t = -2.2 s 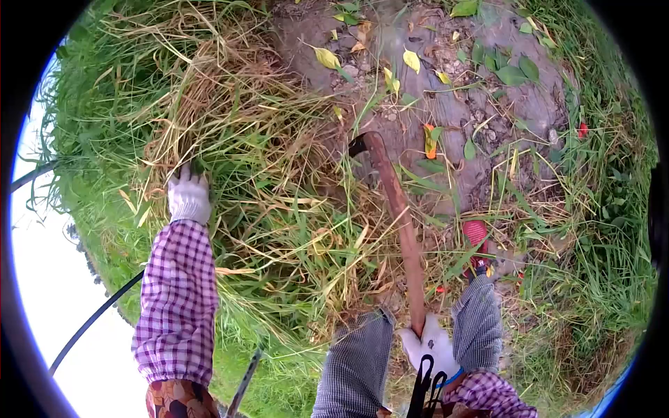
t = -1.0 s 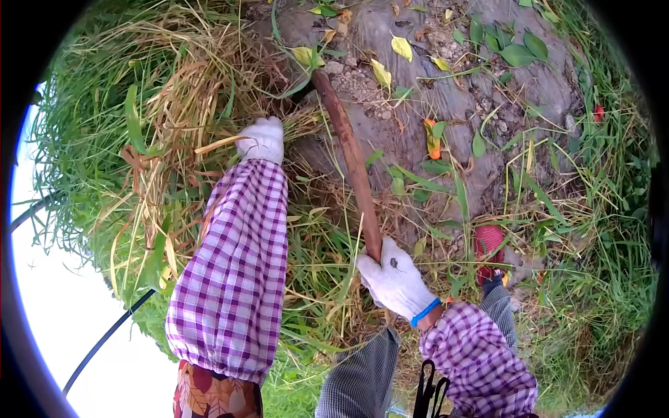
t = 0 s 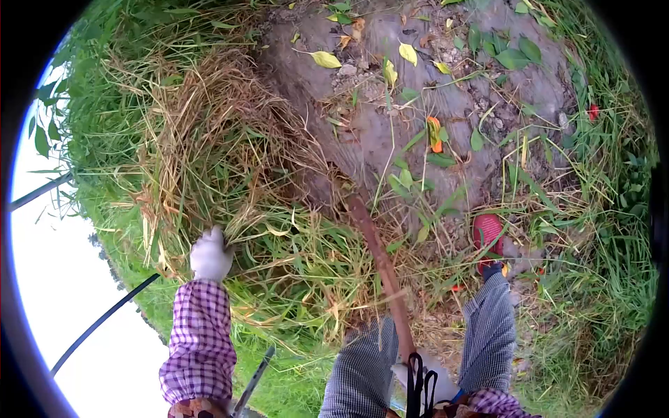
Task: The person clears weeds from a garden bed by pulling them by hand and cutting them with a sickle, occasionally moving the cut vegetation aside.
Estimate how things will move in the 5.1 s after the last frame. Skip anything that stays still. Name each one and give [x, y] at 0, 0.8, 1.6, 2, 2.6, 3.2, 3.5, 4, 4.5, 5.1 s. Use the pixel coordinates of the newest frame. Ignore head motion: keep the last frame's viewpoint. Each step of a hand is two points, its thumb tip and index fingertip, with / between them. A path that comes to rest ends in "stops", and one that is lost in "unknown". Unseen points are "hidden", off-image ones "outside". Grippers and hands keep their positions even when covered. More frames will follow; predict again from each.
wooden-handled sickle: [380, 256] [412, 191] [363, 328] [338, 373] [373, 260] [378, 347] [439, 270] [386, 240] [348, 289] [355, 204]
bundle of dry and green grass: [214, 157] [235, 128] [220, 188] [223, 171] [229, 210] [238, 210] [231, 219] [232, 210] [240, 231] [240, 226]
left hand: [230, 250]/[215, 232] [306, 194]/[298, 177] [236, 319]/[232, 309] [296, 292]/[287, 267] [272, 305]/[270, 291] [294, 284]/[291, 277] [259, 308]/[257, 296] [252, 310]/[259, 304] [256, 328]/[257, 316] [239, 323]/[244, 309]
right hand: [401, 362]/[410, 355] [406, 314]/[417, 313] [427, 385]/[438, 381] [421, 414]/[427, 411] [394, 342]/[402, 340] [446, 411]/[452, 408] [452, 386]/[459, 382] [422, 337]/[434, 334] [378, 348]/[389, 347] [345, 301]/[352, 300]

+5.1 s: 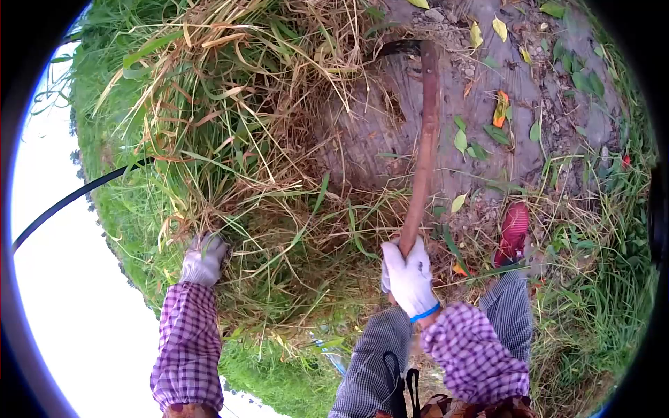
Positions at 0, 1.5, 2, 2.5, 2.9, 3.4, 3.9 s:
wooden-handled sickle: [429, 136] [399, 226] [352, 214] [362, 196] [370, 258] [492, 279] [337, 237]
bundle of dry and green grass: [251, 131] [250, 147] [241, 165] [272, 163] [271, 156] [226, 204] [217, 232]
left hand: [213, 261]/[223, 244] [206, 263]/[210, 255] [209, 261]/[213, 246] [246, 254]/[206, 240] [265, 290]/[244, 261] [174, 292]/[158, 270] [182, 297]/[175, 284]
right hand: [383, 256]/[386, 257] [414, 336]/[426, 332] [365, 274]/[373, 273] [371, 283]/[381, 286] [392, 350]/[405, 349] [488, 411]/[503, 402] [361, 293]/[371, 289]

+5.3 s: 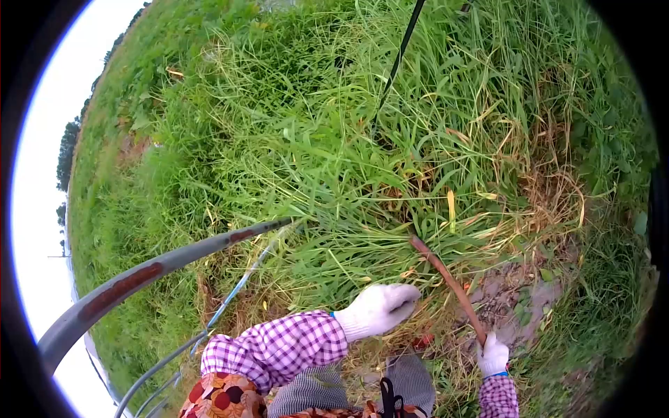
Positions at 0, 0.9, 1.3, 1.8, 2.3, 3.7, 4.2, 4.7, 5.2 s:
wooden-handled sickle: [447, 278] [573, 197] [459, 242] [467, 259] [522, 232] [543, 258] [515, 182] [480, 205] [460, 257]
clump of long grass with brown stems: [470, 188] [470, 188] [479, 183] [489, 171] [482, 168] [484, 144] [473, 143] [480, 154] [421, 151]
left hand: [410, 306]/[418, 289] [347, 330]/[355, 309] [308, 293]/[325, 274] [399, 203]/[430, 198] [430, 178]/[430, 168] [468, 153]/[482, 134] [452, 145]/[468, 125] [471, 158]/[479, 139] [353, 192]/[362, 153]
right hand: [478, 343]/[489, 336] [538, 209]/[533, 217] [416, 328]/[417, 332] [429, 337]/[438, 340] [497, 319]/[494, 323] [511, 311]/[509, 315] [498, 186]/[494, 193] [467, 226]/[465, 233] [440, 320]/[439, 327]

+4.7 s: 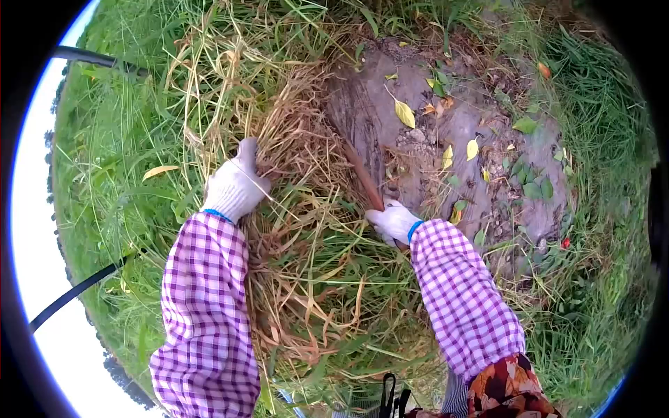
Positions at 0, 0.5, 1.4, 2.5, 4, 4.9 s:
wooden-handled sickle: [360, 172] [362, 301] [313, 220] [326, 166] [384, 234] [420, 345]
clump of long grass with brown stems: [277, 146] [220, 241] [224, 231] [253, 245] [251, 284] [230, 288]
left hand: [260, 179]/[249, 142] [207, 358]/[180, 328] [186, 337]/[162, 309] [225, 368]/[199, 352] [235, 399]/[207, 390] [171, 203]/[113, 135]
right hand: [367, 214]/[375, 219] [391, 383]/[402, 381] [328, 265]/[339, 262] [320, 201]/[330, 200] [399, 324]/[410, 313] outside

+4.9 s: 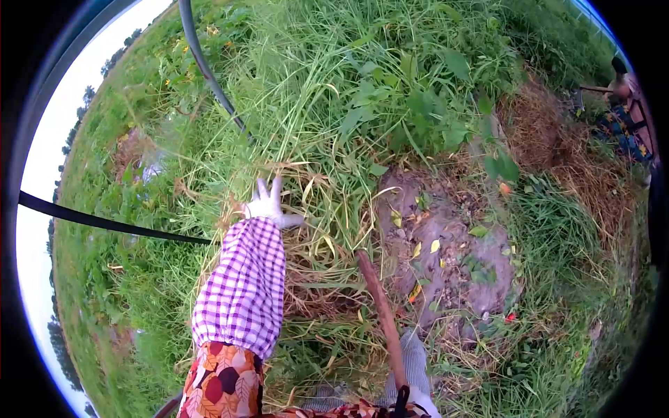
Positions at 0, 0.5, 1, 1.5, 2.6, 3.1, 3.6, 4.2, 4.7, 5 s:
wooden-handled sickle: [382, 305] [383, 293] [373, 339] [294, 149] [374, 370] [389, 331] [405, 297] [374, 205] [496, 337] [469, 318]
clump of long grass with brown stems: [308, 261] [284, 257] [262, 310] [266, 292] [271, 396] [248, 362] [301, 288] [297, 311] [295, 386] [290, 373]
left hand: [302, 220]/[274, 178] [319, 288]/[298, 279] [275, 379]/[268, 369] [306, 370]/[297, 361] outside [312, 393]/[305, 379] [337, 320]/[326, 306] [323, 367]/[324, 365] [300, 413]/[298, 408] [304, 411]/[305, 399]
right hand: [388, 398]/[396, 393] [392, 377]/[394, 373] outside [322, 247]/[335, 241] outside/[441, 416] [426, 399]/[443, 389] [451, 377]/[448, 368] [425, 224]/[430, 219] [509, 401]/[520, 394] [474, 372]/[485, 369]

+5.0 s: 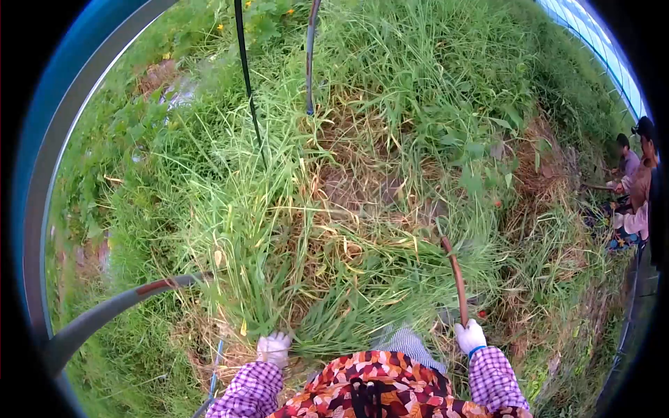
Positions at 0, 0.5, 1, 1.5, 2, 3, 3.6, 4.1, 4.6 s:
wooden-handled sickle: [458, 274] [375, 122] [333, 188] [344, 172] [337, 181] [334, 201] [368, 167] [344, 212] [375, 156]
clump of long grass with brown stems: [293, 287] [280, 273] [270, 266] [280, 265] [277, 271] [275, 265] [276, 257] [314, 213] [287, 205]
left hand: [286, 344]/[290, 331] [292, 332]/[291, 328] [277, 314]/[278, 317] [274, 290]/[278, 305] [273, 297]/[274, 311] [279, 298]/[281, 309] [286, 287]/[291, 291] [317, 172]/[333, 163] [291, 191]/[288, 189]
right hand: [458, 327]/[466, 328] [369, 163]/[373, 169] [336, 211]/[342, 216] [359, 199]/[361, 201] [349, 203]/[359, 200] [340, 223]/[344, 228] [357, 204]/[361, 207] [370, 257]/[368, 263] [368, 198]/[371, 204]

